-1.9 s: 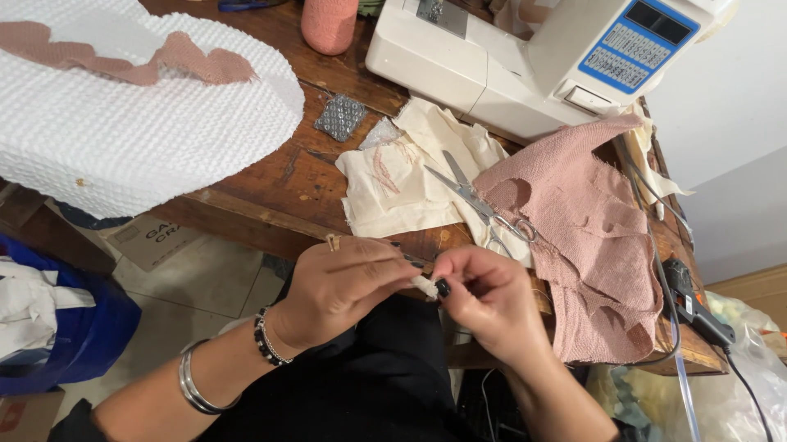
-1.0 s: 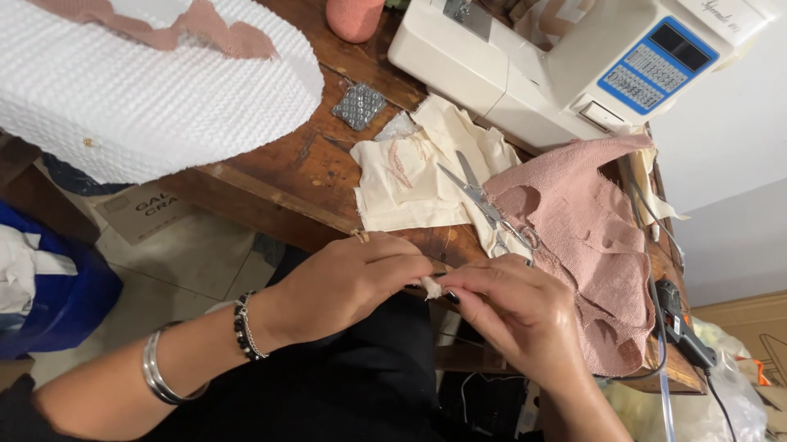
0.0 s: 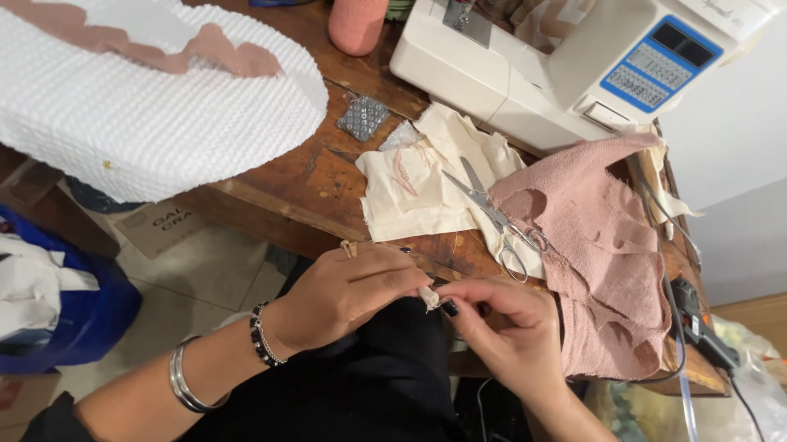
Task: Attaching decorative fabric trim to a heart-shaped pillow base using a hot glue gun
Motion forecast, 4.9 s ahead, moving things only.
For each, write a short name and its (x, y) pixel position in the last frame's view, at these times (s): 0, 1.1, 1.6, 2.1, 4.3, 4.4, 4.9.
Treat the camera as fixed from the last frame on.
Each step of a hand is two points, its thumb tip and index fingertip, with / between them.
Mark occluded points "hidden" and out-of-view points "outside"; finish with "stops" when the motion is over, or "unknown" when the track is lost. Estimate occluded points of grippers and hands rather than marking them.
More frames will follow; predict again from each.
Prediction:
small rolled cream fabric bud: (429, 297) (430, 290) (432, 293) (435, 303) (164, 11) (197, 36) (146, 49)
pink scalloped burlap strip: (154, 56) (154, 56) (154, 56) (154, 56) (154, 56) (154, 56) (126, 60)
left hand: (414, 293)/(425, 277) (417, 284)/(425, 269) (422, 292)/(433, 277) (417, 300)/(433, 291) (155, 27)/(173, 23) (179, 49)/(188, 36) (141, 66)/(152, 58)

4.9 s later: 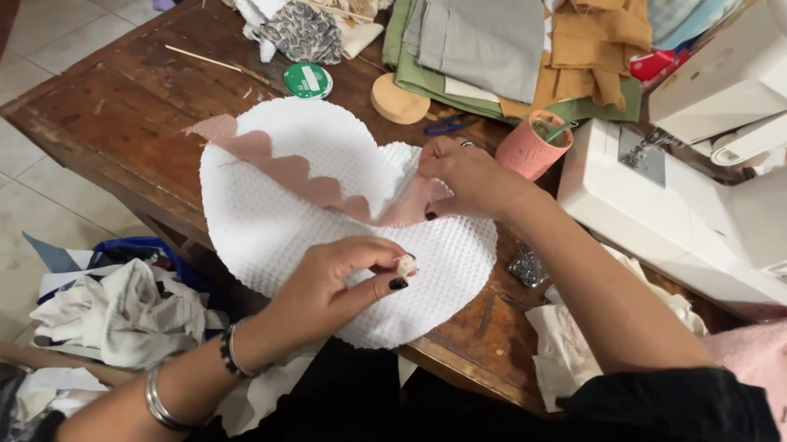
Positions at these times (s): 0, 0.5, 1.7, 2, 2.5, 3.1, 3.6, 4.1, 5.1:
small rolled cream fabric bud: (406, 265) (487, 345) (511, 380) (510, 365) (510, 370) (526, 350) (514, 346) (509, 350) (503, 350)
pink scalloped burlap strip: (326, 194) (347, 219) (391, 257) (392, 258) (392, 263) (391, 257) (389, 265) (391, 273) (397, 273)
left hand: (404, 285)/(407, 270) (479, 356)/(487, 346) (530, 365)/(533, 355) (529, 358)/(523, 347) (533, 360)/(511, 356) (519, 344)/(486, 362) (518, 340)/(485, 361) (515, 342)/(482, 356) (527, 349)/(538, 339)
right hand: (430, 214)/(422, 187) (507, 307)/(505, 285) (558, 347)/(553, 339) (550, 359)/(556, 345) (534, 370)/(546, 344) (552, 359)/(561, 340) (534, 353)/(548, 340) (534, 357)/(547, 340) (529, 359)/(534, 349)

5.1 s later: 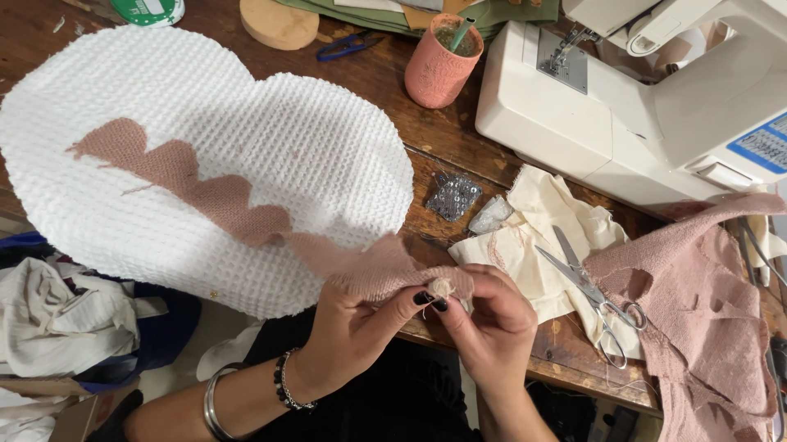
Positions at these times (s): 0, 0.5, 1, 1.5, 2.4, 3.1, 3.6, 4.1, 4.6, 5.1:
small rolled cream fabric bud: (439, 289) (434, 289) (436, 289) (453, 305) (495, 283) (509, 289) (520, 293) stops
pink scalloped burlap strip: (280, 231) (281, 232) (284, 232) (298, 234) (307, 240) (313, 292) (368, 293) (442, 295) (513, 329) (525, 330)
left hand: (425, 293)/(440, 279) (416, 291)/(428, 280) (413, 287)/(423, 277) (431, 307)/(436, 307) (437, 298)/(419, 316) (357, 325)/(346, 329) unknown
right hand: (439, 300)/(445, 289) (449, 299)/(454, 285) (451, 293)/(449, 282) (457, 317)/(478, 290) (500, 301)/(506, 280) (607, 332)/(617, 332) outside outside outside outside

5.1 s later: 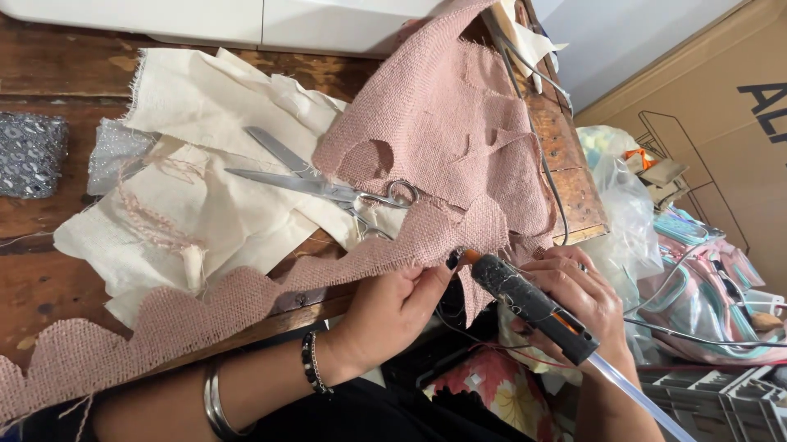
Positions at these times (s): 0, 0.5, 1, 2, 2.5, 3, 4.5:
small rolled cream fabric bud: (193, 266) (193, 266) (193, 266) (193, 266) hidden hidden (184, 285)
pink scalloped burlap strip: (252, 295) (250, 294) (243, 296) (247, 291) (51, 291) outside outside
black hot glue gun: (531, 306) (528, 300) (531, 304) (549, 299) (594, 194) (551, 206) (551, 206)
left hand: (449, 268)/(464, 270) (444, 266)/(459, 273) (427, 253)/(460, 253) (422, 253)/(456, 259) unknown
right hand: (514, 319)/(522, 286) (510, 315)/(521, 281) (514, 316)/(523, 286) (536, 308)/(540, 282) (590, 228)/(602, 197) (530, 227)/(521, 200) (182, 306)/(206, 284)

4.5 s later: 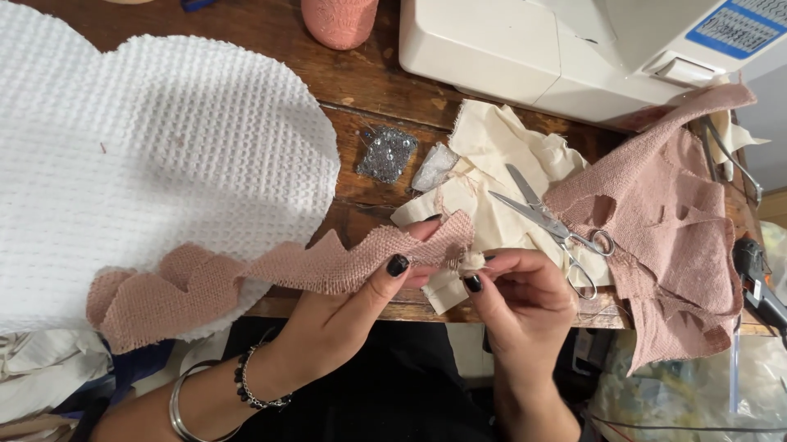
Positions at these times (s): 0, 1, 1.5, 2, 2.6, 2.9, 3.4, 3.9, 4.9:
small rolled cream fabric bud: (471, 262) (456, 268) (470, 272) (445, 258) (463, 267) (470, 265) (470, 258) (468, 279) (464, 262)
pink scalloped burlap strip: (277, 266) (279, 267) (284, 267) (281, 265) (286, 266) (290, 265) (305, 264) (304, 260) (301, 307)
left hand: (401, 269)/(432, 225) (437, 281)/(444, 245) (437, 289)/(446, 248) (429, 279)/(381, 310) (432, 299)/(406, 314) (415, 299)/(352, 332) (435, 301)/(412, 327) (402, 233)/(431, 225) (428, 290)/(449, 271)
right hand: (473, 276)/(490, 266) (464, 283)/(468, 290) (463, 282)/(478, 283) (543, 301)/(544, 300) (468, 277)/(479, 262) (480, 277)/(486, 262) (478, 272)/(483, 259) (476, 286)/(486, 275) (471, 271)/(477, 268)

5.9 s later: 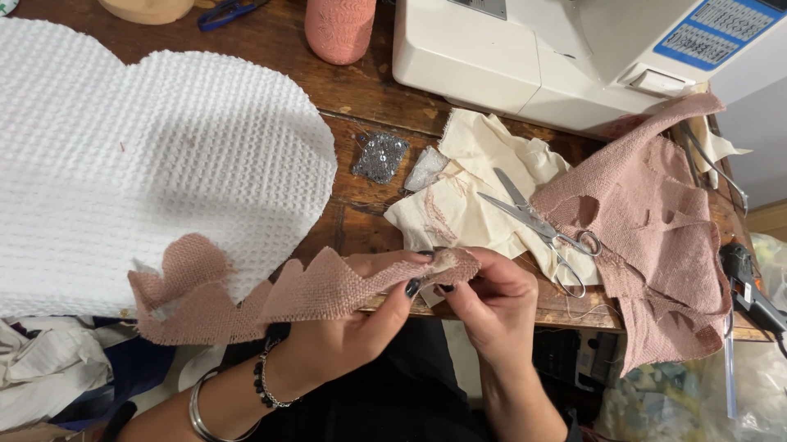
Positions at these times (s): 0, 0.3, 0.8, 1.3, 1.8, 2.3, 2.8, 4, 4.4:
small rolled cream fabric bud: (443, 262) (439, 272) (437, 286) (451, 299) (453, 287) (457, 285) (449, 287) (446, 283) (453, 282)
pink scalloped burlap strip: (295, 295) (293, 300) (285, 297) (287, 299) (278, 296) (289, 328) (290, 320) (292, 345) (301, 332)
left hand: (406, 288)/(423, 263) (415, 293)/(423, 271) (407, 290)/(406, 274) (419, 295)/(409, 279) (398, 322)/(417, 287) (421, 299)/(431, 289) (413, 292)/(418, 284) (405, 292)/(407, 293) (411, 295)/(411, 288)
right hand: (446, 276)/(447, 258) (441, 284)/(446, 271) (429, 283)/(438, 281) (441, 309)/(447, 296) (449, 301)/(453, 277) (446, 296)/(451, 282) (438, 295)/(444, 286) (442, 291)/(456, 296) (452, 289)/(463, 299)

